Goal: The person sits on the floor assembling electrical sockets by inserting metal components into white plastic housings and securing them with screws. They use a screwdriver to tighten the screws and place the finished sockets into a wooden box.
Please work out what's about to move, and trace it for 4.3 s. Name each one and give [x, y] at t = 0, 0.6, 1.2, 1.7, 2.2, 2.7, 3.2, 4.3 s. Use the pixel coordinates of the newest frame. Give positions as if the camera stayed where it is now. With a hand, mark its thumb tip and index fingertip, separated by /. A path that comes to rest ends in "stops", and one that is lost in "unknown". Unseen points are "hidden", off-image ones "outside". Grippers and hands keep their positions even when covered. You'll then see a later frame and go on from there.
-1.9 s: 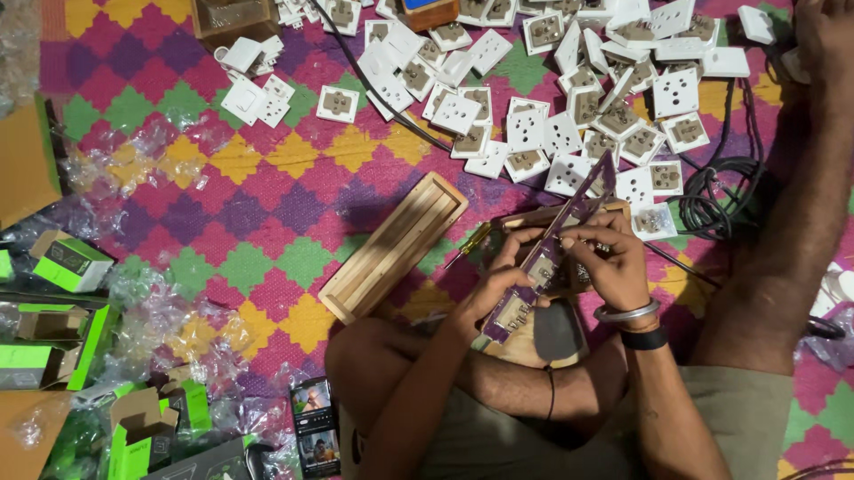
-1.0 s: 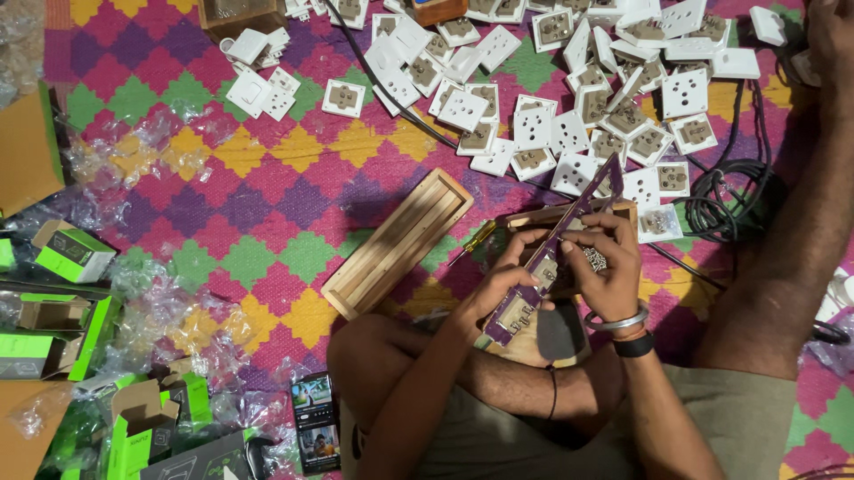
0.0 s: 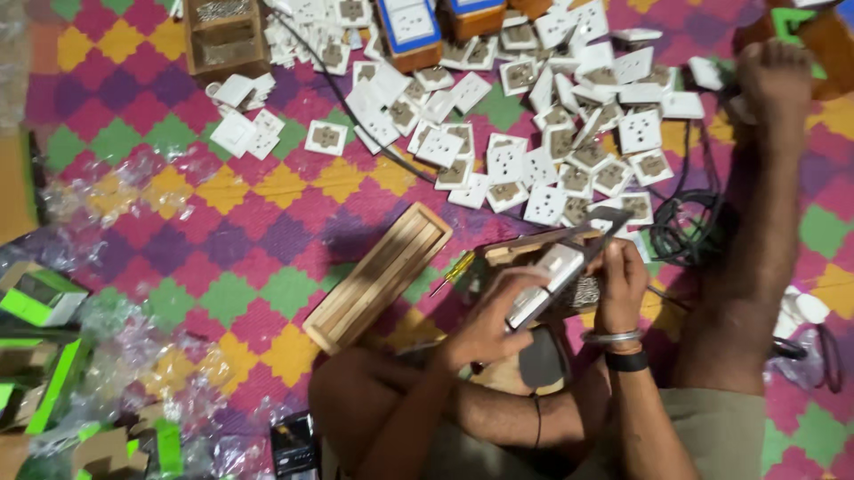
purple switchboard panel: [563, 271] [431, 246] [445, 249] [477, 268] [464, 257] [466, 263] [470, 265] [483, 266]
white square socket: [506, 156] [506, 156] [562, 197] [527, 248] [516, 226] [520, 232] [526, 235] [540, 239]
left hand: [524, 329]/[543, 279] [459, 267]/[407, 214] [462, 278]/[433, 212] [484, 306]/[474, 231] [478, 289]/[459, 227] [482, 284]/[460, 230] [485, 288]/[465, 228] [497, 296]/[476, 232]
right hand: [601, 242]/[594, 247] [548, 186]/[544, 193] [589, 186]/[590, 173] [534, 238]/[530, 216] [524, 301]/[531, 294] [577, 285]/[579, 275] [583, 276]/[586, 270] [588, 261]/[584, 257]

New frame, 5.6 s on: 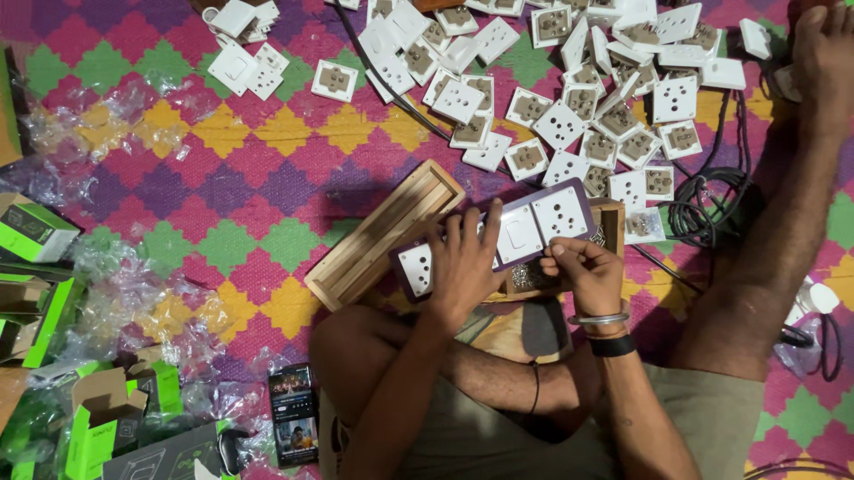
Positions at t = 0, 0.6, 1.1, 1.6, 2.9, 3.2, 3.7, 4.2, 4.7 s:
purple switchboard panel: [494, 241] [494, 238] [495, 248] [496, 250] [518, 265] [506, 251] [495, 247] [494, 245] [512, 260]
white square socket: [560, 217] [555, 211] [562, 224] [565, 229] [592, 258] [574, 233] [563, 224] [562, 224] [580, 254]
left hand: [505, 274]/[495, 202] [508, 270]/[491, 200] [509, 278]/[497, 208] [506, 282]/[502, 210] [531, 299]/[532, 228] [510, 286]/[508, 213] [505, 278]/[498, 209] [504, 275]/[499, 206] [516, 291]/[528, 223]
right hand: [559, 249]/[556, 242] [581, 250]/[591, 250] [598, 254]/[599, 249] [619, 240]/[626, 248] [610, 238]/[613, 235] [621, 229]/[609, 231] [582, 250]/[590, 246] [610, 249]/[610, 245] [585, 249]/[586, 246]

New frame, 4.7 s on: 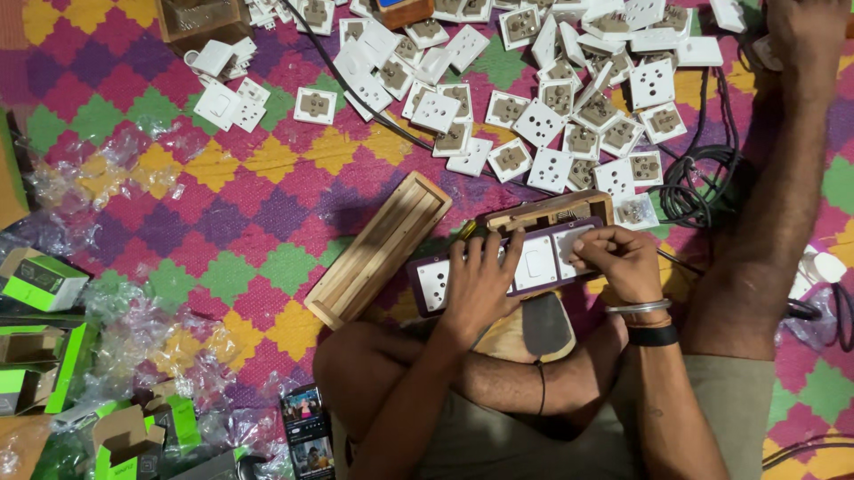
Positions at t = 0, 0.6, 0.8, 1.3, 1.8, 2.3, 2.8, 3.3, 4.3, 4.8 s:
purple switchboard panel: [507, 265] [509, 272] [512, 269] [515, 264] [513, 282] [473, 266] [481, 278] [496, 292] stops
white square socket: [574, 252] [572, 261] [583, 255] [576, 229] [563, 235] [490, 190] [505, 206] [531, 226] [530, 229] [523, 223]
left hand: [516, 296]/[517, 228] [517, 299]/[523, 231] [518, 304]/[523, 235] [531, 295]/[517, 227] [556, 305]/[590, 241] [476, 238]/[498, 214] [479, 242]/[515, 236] [502, 263]/[541, 246] [501, 263]/[542, 248] [493, 253]/[542, 237]
right hand: [580, 246]/[581, 243] [567, 247]/[574, 240] [572, 244]/[611, 219] [612, 232]/[600, 219] [600, 227]/[585, 218] [519, 267]/[517, 250] [525, 257]/[524, 252] [566, 218]/[558, 220] [557, 225]/[556, 221] [560, 248]/[550, 230]

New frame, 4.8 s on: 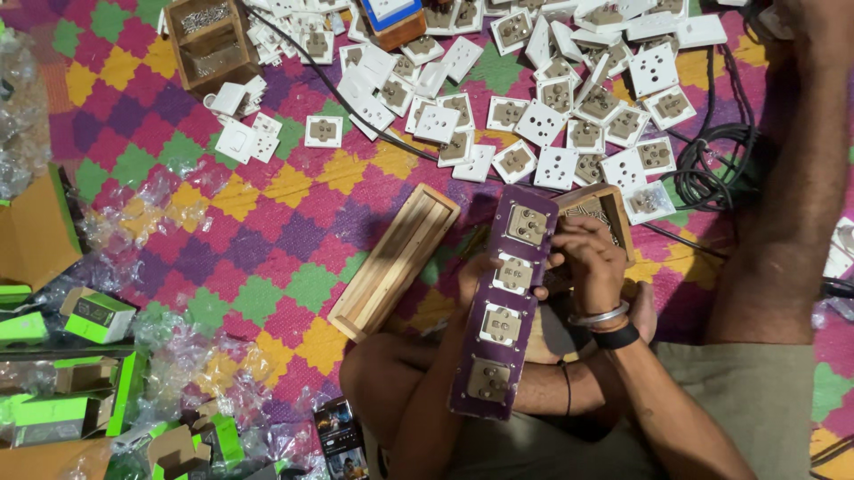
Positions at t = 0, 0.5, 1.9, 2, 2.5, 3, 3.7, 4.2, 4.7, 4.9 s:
purple switchboard panel: [504, 301] [500, 296] [525, 318] [524, 319] [523, 320] [528, 321] [535, 313] [546, 296] [508, 267] [495, 260]
white square socket: [526, 224] [523, 223] [567, 255] [566, 255] [562, 258] [571, 261] [580, 253] [600, 239] [530, 195] [507, 188]
left hand: [498, 257]/[548, 236] [495, 257]/[537, 249] [542, 293]/[558, 233] [544, 293]/[558, 233] [543, 299]/[560, 229] [546, 305]/[567, 234] [550, 302]/[562, 240] [546, 323]/[570, 246] [509, 279]/[535, 269] [483, 265]/[495, 258]
right hand: [570, 245]/[558, 228] [537, 282]/[546, 264] [580, 238]/[576, 230] [579, 238]/[576, 230] [579, 233]/[586, 233] [590, 233]/[603, 224] [596, 223]/[591, 223] [621, 206]/[611, 206] [579, 226]/[579, 225] [542, 273]/[550, 267]

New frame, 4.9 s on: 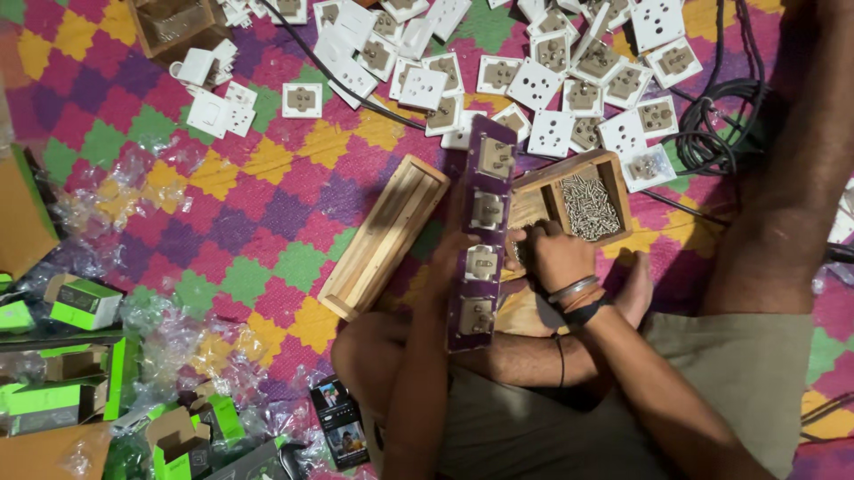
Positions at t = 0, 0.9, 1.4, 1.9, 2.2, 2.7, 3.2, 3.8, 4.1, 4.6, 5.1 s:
purple switchboard panel: [483, 233] [518, 257] [517, 260] [516, 262] [518, 265] [519, 266] [521, 269] [524, 271] [511, 256] [474, 237] [452, 225]
white square socket: [495, 159] [557, 187] [557, 189] [556, 191] [556, 193] [558, 191] [553, 190] [548, 188] [545, 187] [492, 163] [457, 152]
left hand: [471, 238]/[483, 232] [516, 266]/[526, 199] [517, 269]/[531, 202] [517, 268]/[529, 202] [516, 267]/[532, 208] [518, 258]/[546, 226] [524, 269]/[537, 206] [526, 271]/[541, 207] [505, 253]/[511, 197] [463, 234]/[483, 223] [452, 237]/[436, 179]
right hand: [531, 246]/[539, 240] [551, 206]/[551, 192] [553, 208]/[551, 197] [551, 210]/[550, 199] [551, 206]/[550, 196] [546, 209]/[548, 197] [560, 193]/[566, 187] [568, 189]/[583, 177] [590, 179]/[605, 170] [520, 255]/[527, 247] [559, 228]/[558, 216]

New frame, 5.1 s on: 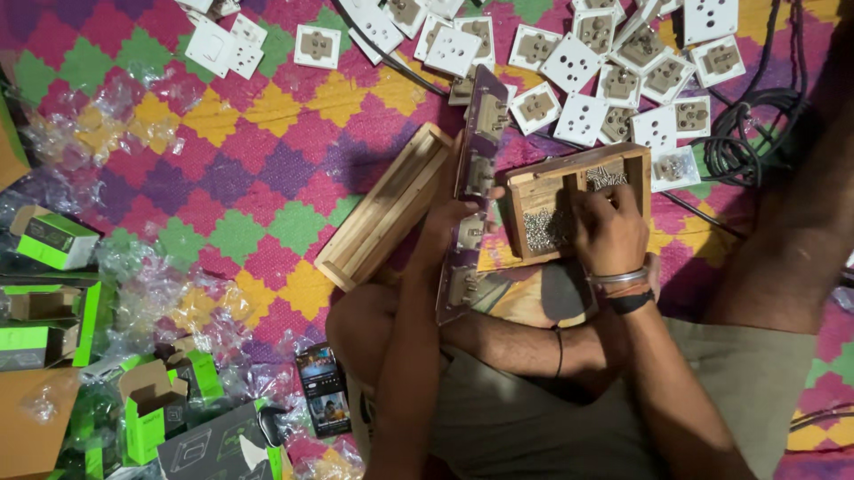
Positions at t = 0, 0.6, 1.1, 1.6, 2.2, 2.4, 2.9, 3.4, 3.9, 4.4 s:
purple switchboard panel: [472, 196] [480, 199] [500, 206] [512, 223] [519, 220] [523, 220] [542, 223] [491, 209] [523, 227] [530, 234]
white square socket: [490, 117] [503, 121] [552, 158] [576, 175] [582, 179] [584, 182] [580, 172] [505, 122] [554, 146] [565, 155]
left hand: [472, 209]/[460, 145] [494, 214]/[484, 142] [520, 250]/[532, 186] [530, 253]/[555, 211] [531, 261]/[557, 205] [539, 268]/[544, 183] [536, 269]/[533, 173] [480, 217]/[520, 177] [515, 237]/[553, 203] [520, 245]/[561, 202]
right hand: [580, 213]/[581, 200] [564, 224]/[565, 212] [604, 192]/[610, 177] [573, 181]/[571, 173] [603, 191]/[601, 158] [626, 177]/[619, 170] [637, 176]/[620, 157] [542, 237]/[544, 230] [588, 182]/[581, 180] [585, 182]/[576, 179]

